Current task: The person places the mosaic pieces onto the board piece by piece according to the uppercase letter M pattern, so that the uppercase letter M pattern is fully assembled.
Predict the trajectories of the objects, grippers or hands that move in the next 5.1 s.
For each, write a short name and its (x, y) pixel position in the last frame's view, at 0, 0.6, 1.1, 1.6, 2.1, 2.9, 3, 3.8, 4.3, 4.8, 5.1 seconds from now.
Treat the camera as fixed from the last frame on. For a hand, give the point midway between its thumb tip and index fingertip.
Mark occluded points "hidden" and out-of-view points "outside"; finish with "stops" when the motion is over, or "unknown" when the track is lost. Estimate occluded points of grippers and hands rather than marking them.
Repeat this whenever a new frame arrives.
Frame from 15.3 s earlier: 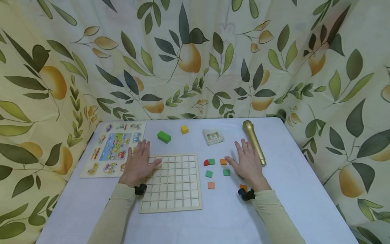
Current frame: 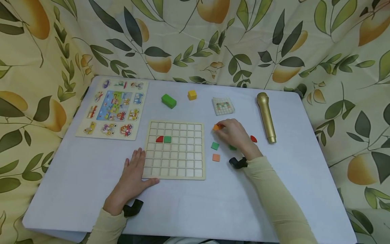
orange square tile: (216, 127) (201, 128) (192, 131) (182, 135) (176, 139) stops
right hand: (223, 128) (208, 129) (199, 132) (189, 136) (183, 139) (182, 140) (181, 141) (190, 140) (219, 134) (243, 133) (246, 136)

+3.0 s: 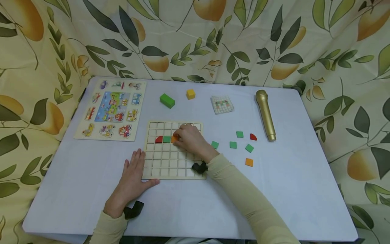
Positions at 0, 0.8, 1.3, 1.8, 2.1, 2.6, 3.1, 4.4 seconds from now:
green square tile: (239, 134) (239, 134) (239, 134) (239, 134) (239, 134) (240, 134) (227, 129) (183, 139)
right hand: (181, 141) (190, 139) (218, 133) (243, 131) (246, 134) (247, 135) (233, 131) (190, 140)

